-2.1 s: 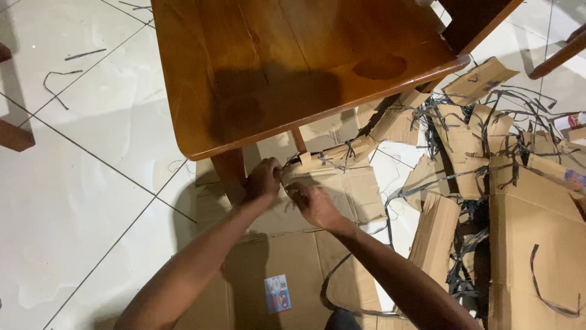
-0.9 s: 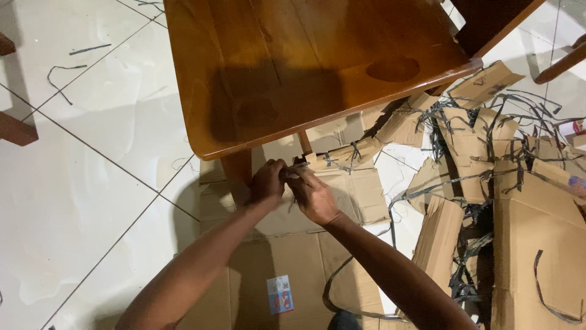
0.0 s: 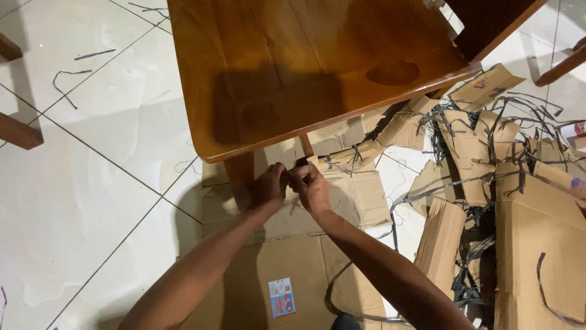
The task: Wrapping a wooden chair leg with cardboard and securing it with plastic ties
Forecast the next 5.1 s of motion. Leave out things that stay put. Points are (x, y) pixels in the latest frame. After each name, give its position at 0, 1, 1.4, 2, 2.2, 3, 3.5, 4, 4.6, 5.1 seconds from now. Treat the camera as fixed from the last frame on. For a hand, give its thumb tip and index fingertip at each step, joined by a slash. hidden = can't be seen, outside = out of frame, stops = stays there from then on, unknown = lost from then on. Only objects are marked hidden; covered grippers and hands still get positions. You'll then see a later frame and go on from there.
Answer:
left hand: (285, 177)/(284, 177) (282, 179)/(283, 176) (281, 179)/(283, 178) (280, 189)/(284, 184) (278, 186)/(282, 183) (284, 181)/(282, 181) (283, 179)/(280, 175) (282, 171)/(280, 171) (285, 170)/(280, 168) (287, 170)/(281, 170)
right hand: (290, 172)/(294, 175) (288, 175)/(286, 179) (287, 179)/(286, 182) (292, 178)/(289, 183) (291, 176)/(288, 184) (292, 179)/(291, 187) (292, 193)/(294, 195) (294, 201)/(295, 201) (287, 204)/(295, 213) (292, 206)/(298, 214)

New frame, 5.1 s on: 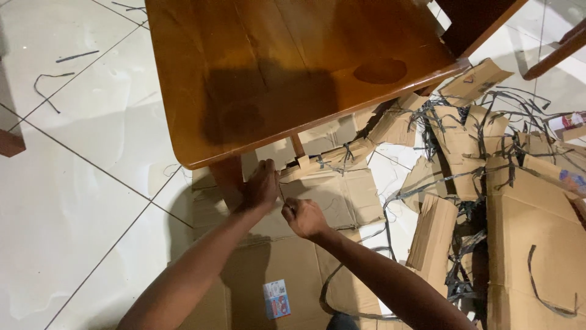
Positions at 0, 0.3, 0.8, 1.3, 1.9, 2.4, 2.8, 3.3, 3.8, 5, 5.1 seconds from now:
thin black plastic tie: hidden hidden hidden hidden hidden hidden hidden (566, 310) hidden (448, 287) (437, 277)
left hand: (278, 171)/(272, 171) (276, 174)/(273, 174) (283, 176)/(276, 177) (314, 214)/(320, 206) (368, 267)/(363, 265) (405, 300)/(405, 300) (412, 308)/(420, 306) (408, 307)/(419, 303) (378, 280)/(411, 300) (396, 284)/(408, 278) (400, 282)/(414, 267)
right hand: (284, 207)/(291, 215) (291, 219)/(297, 226) (328, 258)/(336, 261) (358, 270)/(360, 273) (398, 300)/(394, 294) (457, 315)/(458, 313) (501, 326)/(501, 313) (526, 312)/(530, 307) (503, 315)/(519, 286) (460, 289)/(452, 273) (464, 285)/(453, 273)

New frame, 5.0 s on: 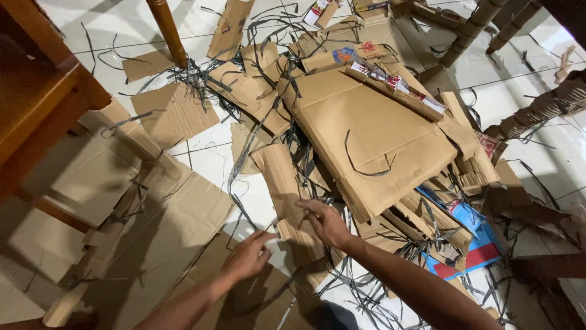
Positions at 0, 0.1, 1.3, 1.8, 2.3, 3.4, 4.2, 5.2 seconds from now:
long creased cardboard strip: (410, 218) (410, 218) (410, 218) (410, 218) (410, 218) (390, 227) (369, 252) (394, 261)
thin black plastic tie: (300, 218) (288, 218) (287, 230) (297, 245) (380, 233) (398, 259) (384, 246) (405, 271)
left hand: (271, 250)/(277, 235) (274, 244)/(276, 222) (265, 234)/(267, 242) (291, 242)/(283, 253) (317, 236)/(311, 244) (358, 250)/(357, 245) (338, 254)/(333, 246) (353, 267)/(352, 255)
right hand: (308, 211)/(295, 205) (299, 212)/(291, 208) (307, 233)/(309, 228) (300, 248)/(312, 254) (388, 238)/(384, 229) (399, 259)/(405, 254) (389, 242)/(384, 253) (393, 266)/(391, 268)

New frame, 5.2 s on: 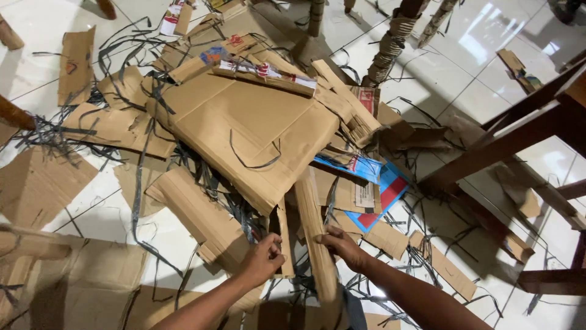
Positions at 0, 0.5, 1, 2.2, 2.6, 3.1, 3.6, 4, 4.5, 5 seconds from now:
long creased cardboard strip: (316, 234) (302, 235) (218, 247) outside outside outside outside outside outside outside
thin black plastic tie: (328, 238) (320, 244) (253, 240) outside outside outside outside outside outside hidden
left hand: (285, 256)/(282, 245) (295, 233)/(279, 215) (190, 238)/(182, 239) outside outside outside outside outside outside outside
right hand: (316, 239)/(316, 242) (300, 245)/(287, 222) (223, 255)/(230, 240) outside outside outside outside outside outside outside

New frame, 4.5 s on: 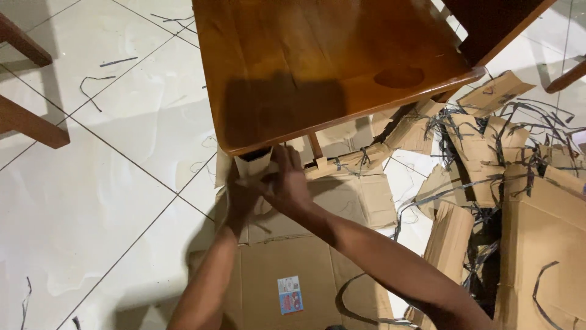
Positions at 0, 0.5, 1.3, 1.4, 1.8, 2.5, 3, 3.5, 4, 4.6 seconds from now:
long creased cardboard strip: (254, 171) (266, 176) (304, 171) (302, 173) (308, 168) (309, 170) (312, 162) (313, 163) (306, 168) (308, 168)
thin black plastic tie: (268, 186) hidden hidden hidden hidden (338, 185) (318, 172) (326, 173) (387, 189) (349, 170)
left hand: (276, 173)/(244, 145) (285, 182)/(261, 160) (318, 184)/(304, 152) (321, 186)/(306, 149) (329, 169)/(300, 144) (336, 175)/(292, 130) (331, 168)/(302, 139) (330, 181)/(314, 149) (326, 174)/(314, 156) (334, 169)/(314, 143)
right hand: (257, 181)/(268, 141) (278, 143)/(265, 148) (305, 174)/(304, 144) (299, 172)/(303, 146) (299, 181)/(319, 163) (331, 191)/(343, 165) (298, 172)/(325, 168) (310, 178)/(328, 162) (384, 196)/(377, 194) (351, 175)/(347, 175)

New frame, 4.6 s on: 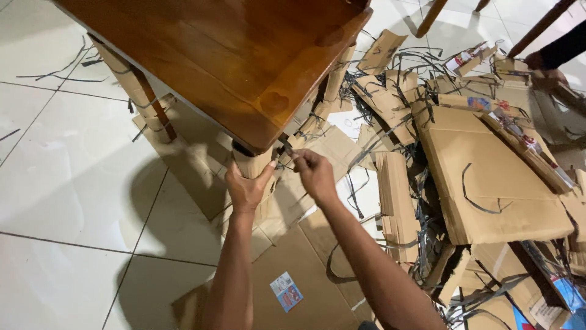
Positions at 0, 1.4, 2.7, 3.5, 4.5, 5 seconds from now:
thin black plastic tie: (289, 156) (250, 170) (238, 177) (244, 180) (258, 180) (258, 183)
left hand: (276, 160)/(248, 144) (268, 172)/(252, 152) (229, 166)/(240, 167) (246, 177)/(253, 179) (253, 181)/(249, 188) (256, 184)/(253, 191)
right hand: (293, 159)/(289, 161) (238, 182)/(238, 148) (230, 178)/(239, 155) (257, 182)/(267, 161) (262, 189)/(260, 187) (257, 197)/(256, 199)

